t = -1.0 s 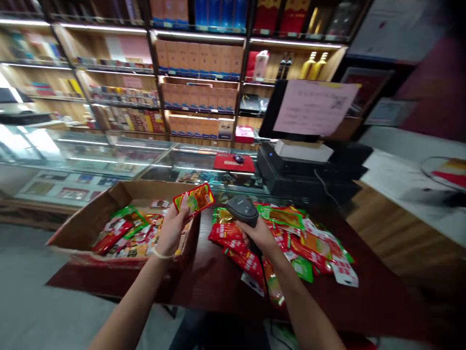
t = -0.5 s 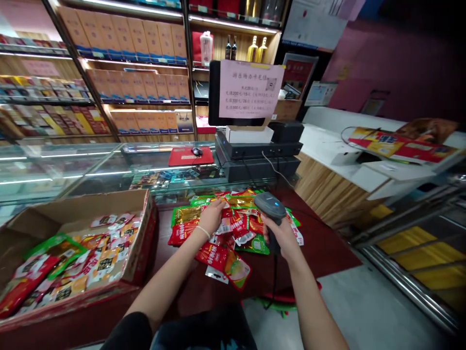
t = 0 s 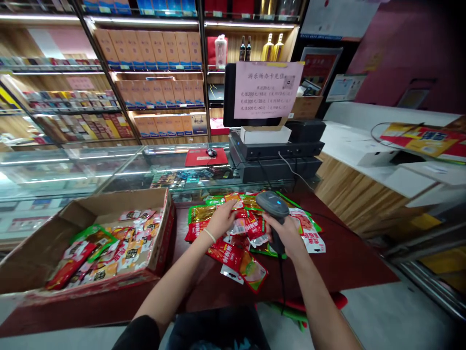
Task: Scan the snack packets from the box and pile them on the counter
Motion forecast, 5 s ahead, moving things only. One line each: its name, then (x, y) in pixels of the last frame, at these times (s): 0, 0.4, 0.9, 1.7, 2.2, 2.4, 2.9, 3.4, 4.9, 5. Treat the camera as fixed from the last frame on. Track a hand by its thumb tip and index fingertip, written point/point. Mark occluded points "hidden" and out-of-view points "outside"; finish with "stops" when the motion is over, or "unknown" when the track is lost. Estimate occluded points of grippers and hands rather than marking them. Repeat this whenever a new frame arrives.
black handheld barcode scanner: (272, 207) (215, 202) (131, 211) (132, 216) (132, 216) (133, 214) (165, 208) (175, 212) (214, 199) (192, 201)
long red snack packet: (71, 266) (71, 266) (71, 266) (82, 251) (80, 236) (90, 226) (127, 208) (133, 207) hidden (232, 196)
left hand: (236, 212)/(238, 201) (174, 213)/(180, 204) (65, 240)/(71, 234) (97, 261)/(95, 254) (78, 236)/(84, 234) (81, 226)/(89, 222) (125, 208)/(125, 206) (134, 207)/(129, 203) (175, 196)/(178, 192) (151, 200)/(155, 196)
right hand: (263, 214)/(267, 223) (205, 213)/(214, 221) (122, 227)/(136, 227) (124, 229)/(140, 233) (125, 230)/(139, 231) (124, 227)/(138, 228) (157, 220)/(168, 210) (167, 228)/(178, 224) (204, 211)/(213, 220) (183, 214)/(192, 221)

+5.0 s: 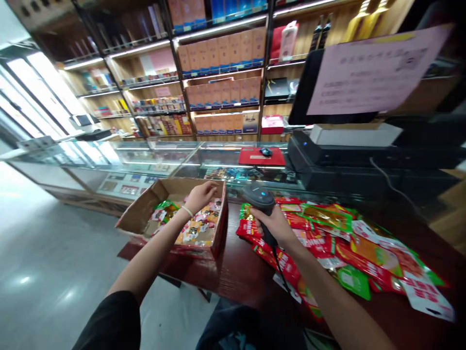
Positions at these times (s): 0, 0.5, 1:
black handheld barcode scanner: (259, 198) (201, 198) (200, 199)
left hand: (215, 190)/(218, 187) (158, 201)/(159, 199) (166, 222)/(165, 212)
right hand: (250, 209)/(257, 218) (195, 209)/(204, 212) (195, 209)/(205, 216)

